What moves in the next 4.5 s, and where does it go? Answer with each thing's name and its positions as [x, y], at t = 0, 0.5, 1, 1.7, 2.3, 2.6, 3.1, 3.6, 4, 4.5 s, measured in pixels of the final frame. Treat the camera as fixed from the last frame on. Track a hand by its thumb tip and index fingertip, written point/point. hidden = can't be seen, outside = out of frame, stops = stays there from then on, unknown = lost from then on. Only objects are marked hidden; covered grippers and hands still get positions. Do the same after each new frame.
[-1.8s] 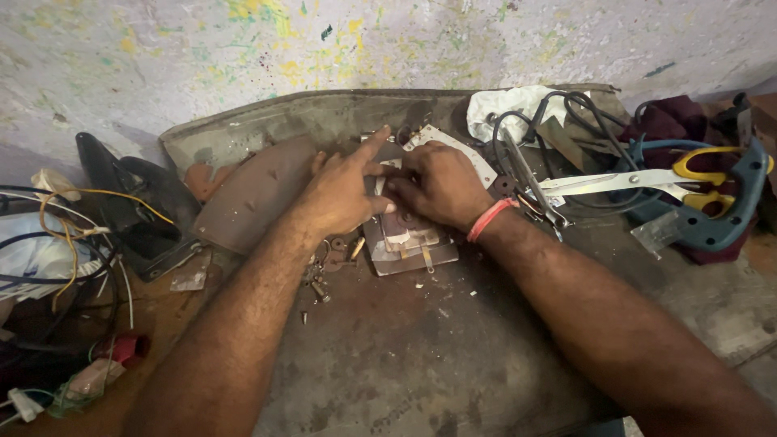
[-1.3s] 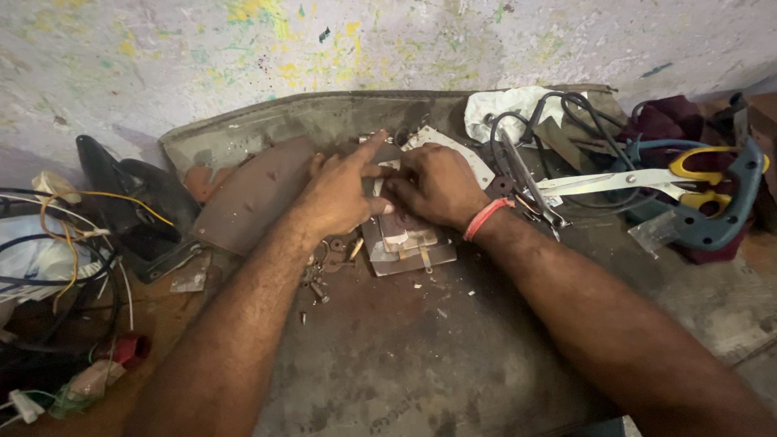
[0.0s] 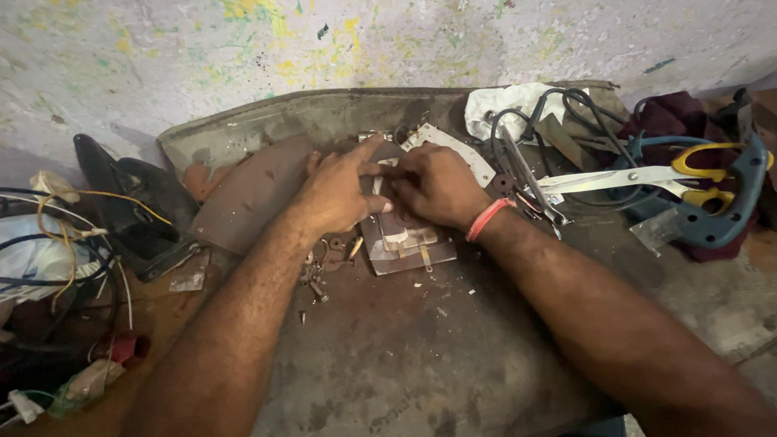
left hand: [389, 208]/[377, 133] [390, 207]/[376, 134] [388, 207]/[377, 135] [387, 203]/[377, 134] [274, 111]/[253, 67] [224, 97]/[200, 62] [383, 213]/[395, 154] [385, 219]/[397, 161] [387, 218]/[398, 161] [370, 174]/[371, 136]
right hand: [395, 186]/[395, 178] [396, 186]/[401, 176] [396, 187]/[395, 174] [395, 179]/[404, 170] [460, 113]/[463, 111] [431, 165]/[434, 157] [409, 224]/[401, 216] [406, 222]/[398, 210] [419, 205]/[422, 193] [517, 153]/[521, 144]

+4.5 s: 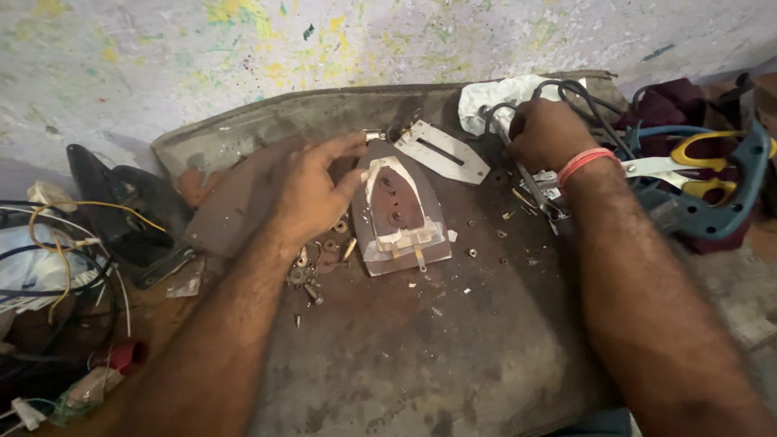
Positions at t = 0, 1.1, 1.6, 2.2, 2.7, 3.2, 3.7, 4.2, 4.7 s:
metal ring spanner: [524, 172] hidden [463, 152] [457, 141] [467, 113] [420, 118] [452, 146] [452, 141] [439, 131]
left hand: [363, 174]/[362, 136] [375, 197]/[375, 162] [382, 200]/[376, 168] [389, 203]/[382, 154] [411, 179]/[410, 143] [378, 163]/[382, 165] [375, 195]/[376, 162] [381, 207]/[372, 140] [384, 209]/[369, 136]
right hand: [515, 146]/[519, 137] [597, 69]/[594, 59] [424, 171]/[410, 154] [417, 170]/[408, 154] [490, 72]/[488, 65] [414, 137]/[422, 107] [407, 165]/[410, 153] [406, 166]/[414, 155] [402, 160]/[405, 147]

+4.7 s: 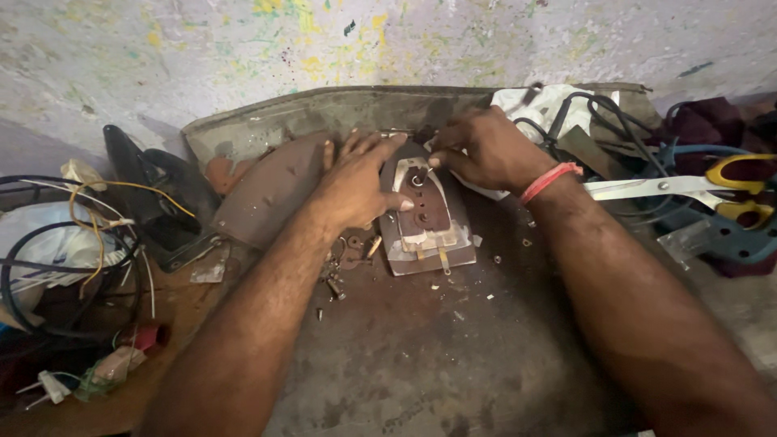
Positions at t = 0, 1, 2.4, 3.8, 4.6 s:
metal ring spanner: [477, 135] [496, 151] [492, 193] [481, 136] [480, 138]
left hand: [411, 210]/[401, 136] [408, 209]/[395, 133] [405, 209]/[393, 134] [413, 224]/[410, 180] [422, 230]/[412, 182]
right hand: [434, 161]/[437, 149] [444, 159]/[446, 157] [433, 177]/[442, 175] [431, 165]/[440, 161] [438, 167]/[449, 156]

